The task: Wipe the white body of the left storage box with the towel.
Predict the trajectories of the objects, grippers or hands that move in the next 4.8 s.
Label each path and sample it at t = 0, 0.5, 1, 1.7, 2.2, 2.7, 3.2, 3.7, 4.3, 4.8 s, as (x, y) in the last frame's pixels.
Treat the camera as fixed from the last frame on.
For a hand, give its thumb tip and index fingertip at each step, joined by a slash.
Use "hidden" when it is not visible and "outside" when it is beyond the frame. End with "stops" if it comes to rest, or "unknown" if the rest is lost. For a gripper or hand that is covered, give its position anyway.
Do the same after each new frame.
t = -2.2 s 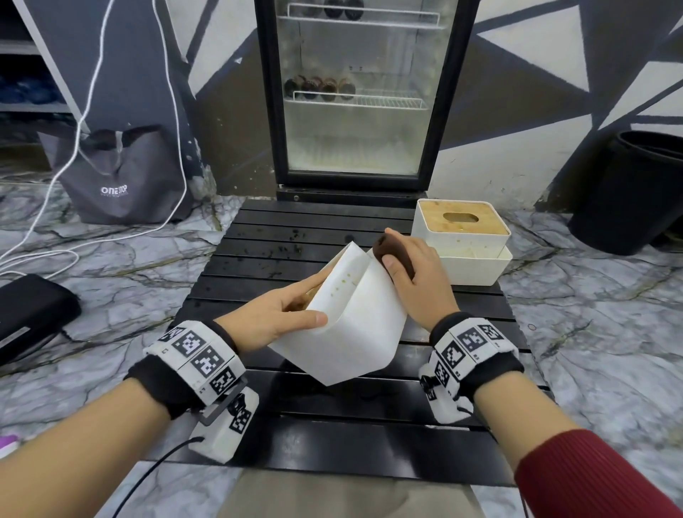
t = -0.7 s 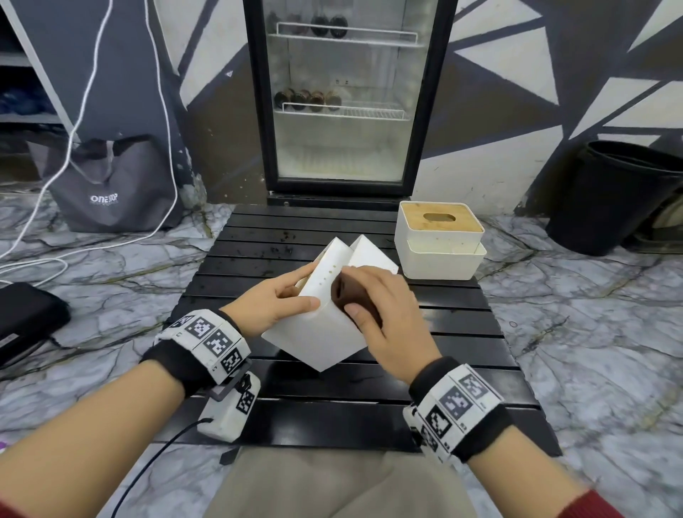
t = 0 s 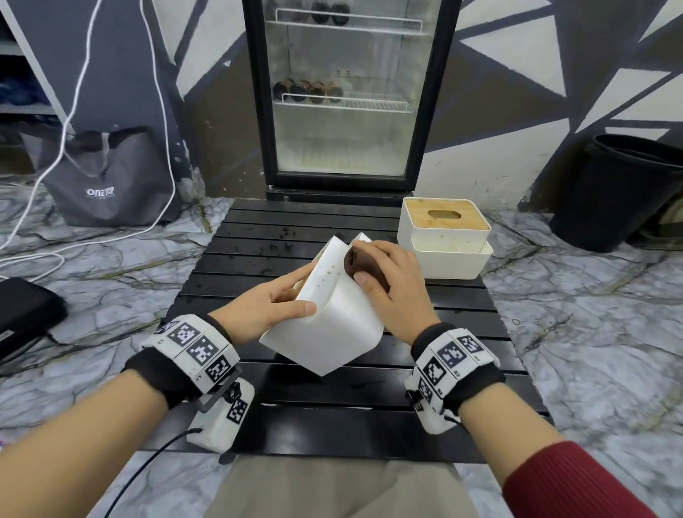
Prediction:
white storage box with wooden lid: (329, 310) (327, 305) (312, 297) (319, 306) (307, 303) (302, 301) (307, 298) stops
dark brown towel: (363, 265) (366, 240) (336, 235) (366, 255) (373, 268) (342, 300) (344, 266) (339, 271) (343, 255) (340, 270)
left hand: (318, 307)/(327, 258) (305, 306)/(315, 260) (318, 299)/(285, 237) (321, 305)/(309, 249) (303, 296)/(289, 228) (267, 252)/(275, 237) (313, 247)/(290, 246) (311, 247)/(297, 242) (311, 247)/(299, 240) (313, 248)/(297, 246)
right hand: (359, 273)/(354, 241) (359, 243)/(357, 220) (332, 238)/(340, 222) (356, 256)/(356, 230) (361, 263)/(358, 243) (332, 307)/(320, 282) (341, 269)/(337, 257) (331, 269)/(322, 253) (338, 255)/(327, 238) (335, 273)/(323, 254)

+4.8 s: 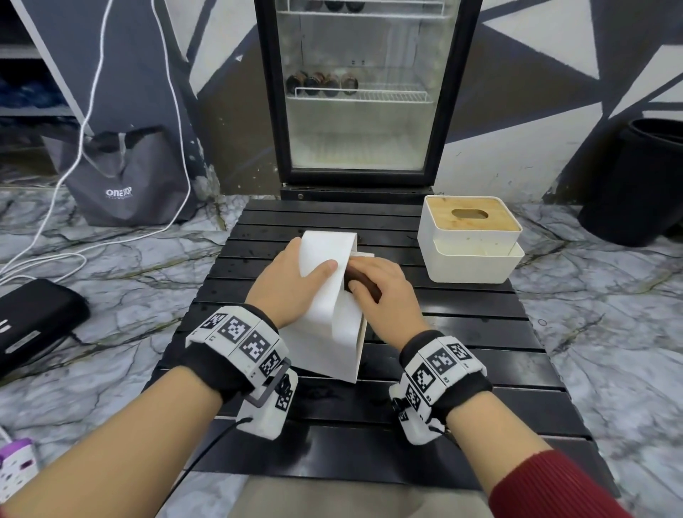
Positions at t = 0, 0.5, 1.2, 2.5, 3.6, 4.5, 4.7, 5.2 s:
white storage box with wooden lid: (326, 309) (326, 308) (325, 309) (334, 303) (334, 305) (348, 313) (338, 315) (335, 316)
dark brown towel: (360, 280) (364, 263) (365, 281) (366, 307) (365, 310) (463, 338) (467, 353) (474, 368)
left hand: (331, 257)/(314, 253) (330, 257)/(315, 245) (331, 256)/(316, 252) (343, 253)/(321, 251) (363, 268)/(329, 243) (336, 281)/(296, 238) (321, 277)/(299, 252) (302, 270)/(307, 266)
right hand: (354, 283)/(341, 262) (361, 266)/(348, 247) (363, 286)/(352, 264) (351, 305)/(343, 288) (353, 309)/(341, 292) (467, 340)/(455, 327) (471, 357)/(462, 343) (437, 313)/(436, 296)

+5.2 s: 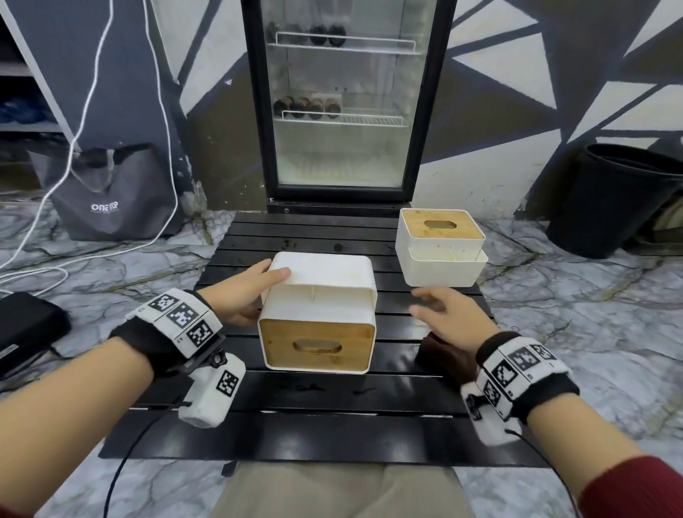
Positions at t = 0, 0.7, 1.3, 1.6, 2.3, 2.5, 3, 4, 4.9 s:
white storage box with wooden lid: (318, 312) (327, 291) (347, 310) (350, 315) (355, 315) (354, 316) (354, 318) stops
dark brown towel: (442, 357) hidden hidden hidden (439, 352) (435, 352) (412, 300) (397, 276) (365, 313)
left hand: (288, 271)/(293, 267) (297, 294)/(292, 256) (316, 335)/(305, 306) (320, 344)/(311, 312) (348, 337)/(331, 281) (345, 338)/(323, 280) (326, 297)/(301, 273) (337, 287)/(325, 267) (338, 288)/(326, 270)
right hand: (409, 308)/(408, 294) (354, 289)/(376, 241) (386, 340)/(396, 315) (391, 349)/(399, 326) (435, 362)/(426, 336) (440, 359)/(426, 336) (410, 309)/(396, 284) (392, 279)/(386, 264) (364, 318)/(351, 301)

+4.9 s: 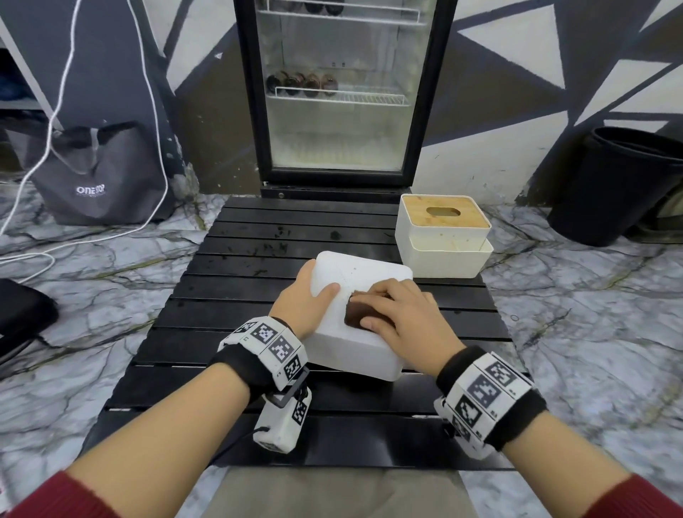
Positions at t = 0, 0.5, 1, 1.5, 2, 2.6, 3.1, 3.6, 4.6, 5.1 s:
white storage box with wooden lid: (352, 317) (354, 316) (357, 316) (363, 323) (336, 321) (340, 322) (341, 322) (340, 320) (340, 323) (336, 331)
dark brown towel: (363, 311) (373, 272) (376, 265) (401, 275) (363, 327) (370, 280) (372, 261) (329, 334) (354, 267) (365, 273)
left hand: (334, 281)/(321, 261) (332, 280)/(319, 256) (334, 279)/(318, 256) (349, 322)/(323, 262) (313, 279)/(298, 258) (316, 282)/(302, 255) (317, 282)/(301, 254) (316, 283)/(302, 257) (318, 282)/(303, 254) (328, 320)/(304, 264)
right hand: (361, 315)/(347, 296) (373, 273)/(362, 256) (374, 266)/(368, 248) (397, 276)/(393, 263) (358, 336)/(345, 311) (367, 284)/(359, 267) (371, 260)/(365, 246) (327, 342)/(312, 320) (351, 268)/(343, 250) (362, 274)/(362, 259)

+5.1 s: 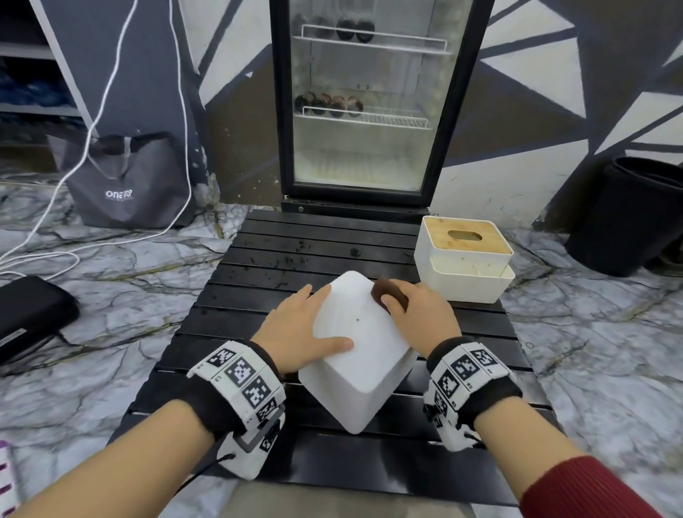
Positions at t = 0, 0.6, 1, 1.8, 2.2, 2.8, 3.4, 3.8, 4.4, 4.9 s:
white storage box with wooden lid: (357, 349) (330, 341) (327, 343) (332, 341) (332, 341) (332, 340) (344, 341) (373, 347) (369, 348) (362, 288)
dark brown towel: (387, 293) (356, 337) (333, 330) (345, 279) (360, 277) (384, 297) (456, 348) (464, 364) (451, 374) (455, 370)
left hand: (351, 338)/(329, 280) (308, 298)/(279, 273) (305, 297)/(284, 272) (305, 296)/(284, 269) (304, 296)/(284, 270) (305, 296)/(284, 270) (314, 298)/(291, 272) (343, 304)/(315, 276) (340, 303)/(343, 285) (327, 288)/(331, 249)
right hand: (385, 294)/(385, 279) (355, 340)/(344, 314) (331, 335)/(319, 313) (344, 279)/(336, 263) (359, 279)/(355, 262) (381, 298)/(380, 276) (456, 351)/(451, 336) (454, 366)/(458, 347) (395, 305)/(401, 302) (394, 301)/(403, 259)

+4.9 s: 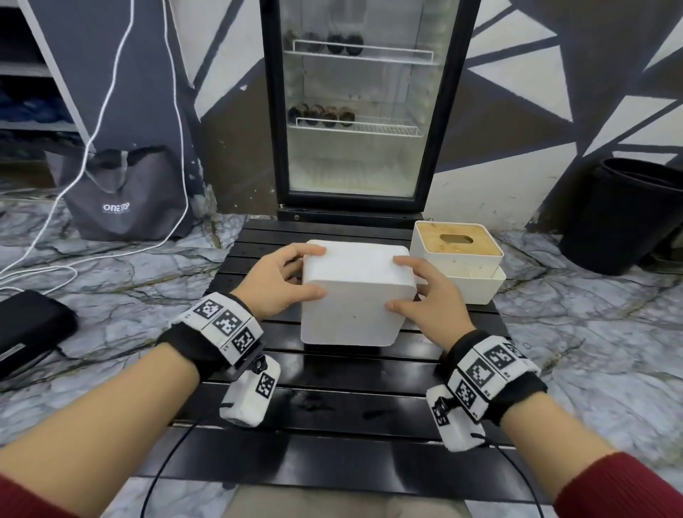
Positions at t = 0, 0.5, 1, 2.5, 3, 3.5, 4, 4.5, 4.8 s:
white storage box with wooden lid: (355, 293) (349, 310) (350, 307) (343, 316) (348, 312) (350, 315) (350, 315) (349, 317) (346, 325)
dark brown towel: (449, 370) (454, 366) (458, 362) (349, 265) (385, 255) (463, 344) (470, 368) hidden hidden
left hand: (322, 293)/(325, 255) (317, 302)/(318, 266) (325, 296)/(309, 252) (332, 306)/(318, 264) (332, 307)/(317, 265) (323, 305)/(322, 259) (325, 286)/(313, 247) (316, 279)/(291, 250) (324, 304)/(297, 268)
right hand: (387, 304)/(394, 263) (377, 312)/(385, 277) (440, 375)/(439, 333) (351, 266)/(349, 245) (387, 256)/(383, 241) (464, 349)/(458, 333) (440, 324)/(447, 310) (368, 273)/(391, 247) (369, 290)/(391, 265)

